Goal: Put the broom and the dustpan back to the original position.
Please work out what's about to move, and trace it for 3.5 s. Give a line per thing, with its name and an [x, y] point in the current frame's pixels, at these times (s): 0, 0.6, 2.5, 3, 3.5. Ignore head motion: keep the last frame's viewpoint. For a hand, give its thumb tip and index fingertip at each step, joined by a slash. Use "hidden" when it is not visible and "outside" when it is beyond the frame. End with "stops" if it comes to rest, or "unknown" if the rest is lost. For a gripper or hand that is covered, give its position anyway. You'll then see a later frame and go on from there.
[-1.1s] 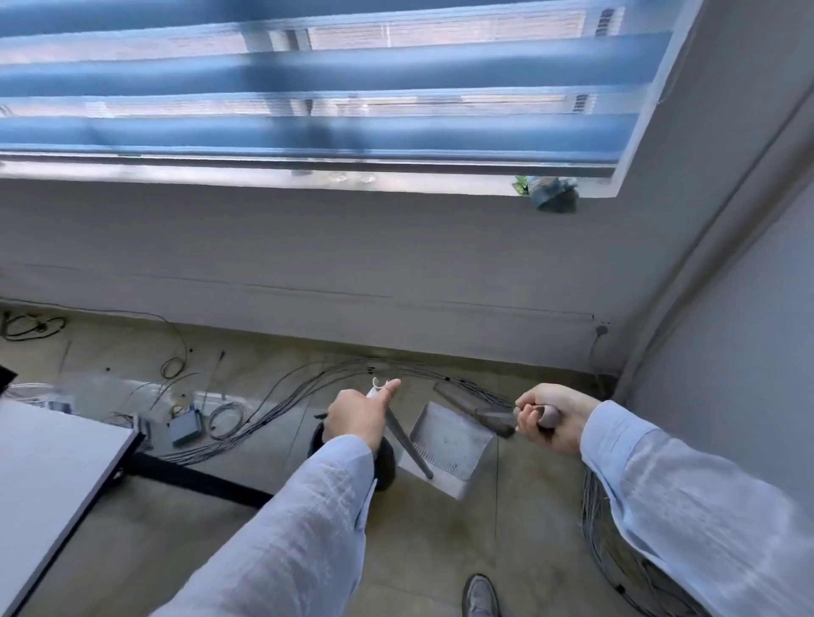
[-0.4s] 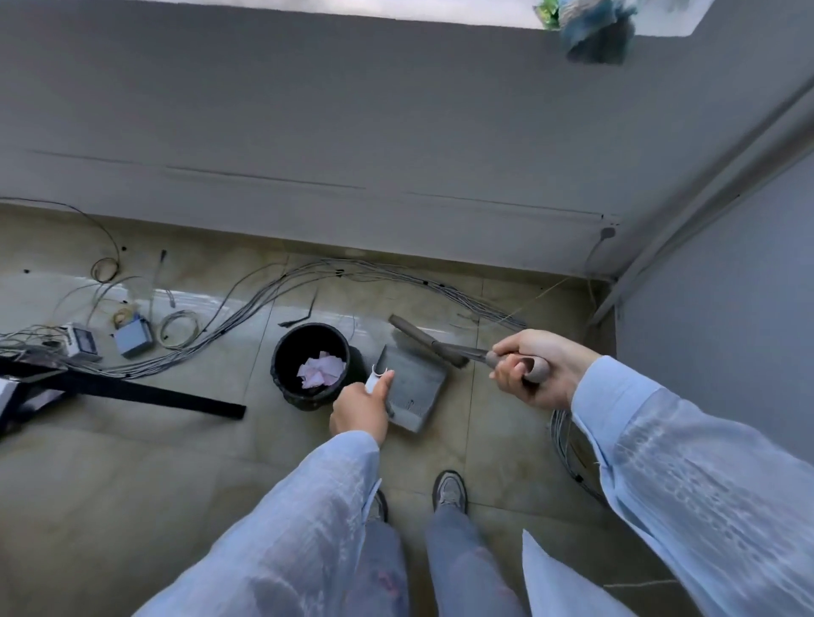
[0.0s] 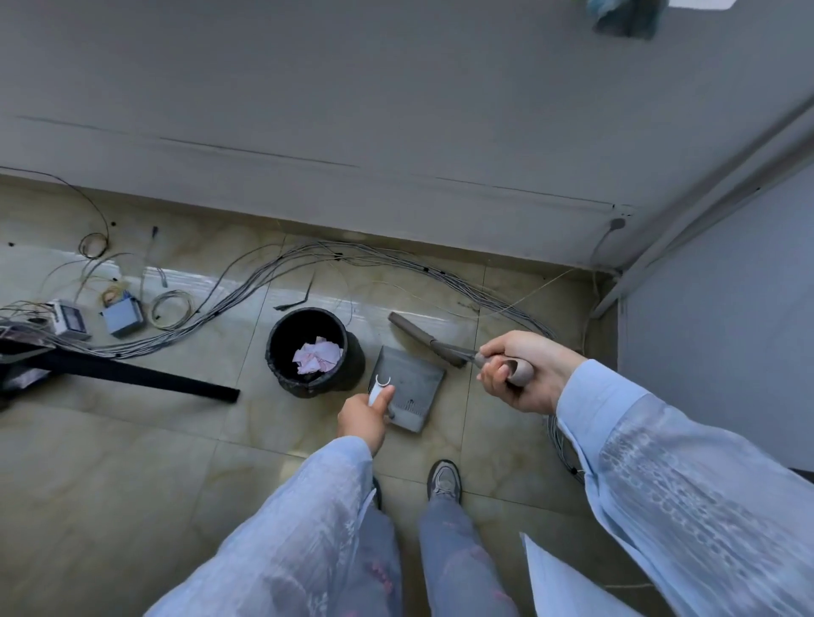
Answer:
broom with pinkish handle: [460, 354] [421, 356] [360, 379] stops
left hand: [391, 386]/[384, 416] [349, 383]/[346, 377] unknown
right hand: [480, 358]/[484, 361] [443, 356]/[447, 362] [371, 415]/[371, 380] [367, 418]/[369, 391] [362, 417]/[371, 368]

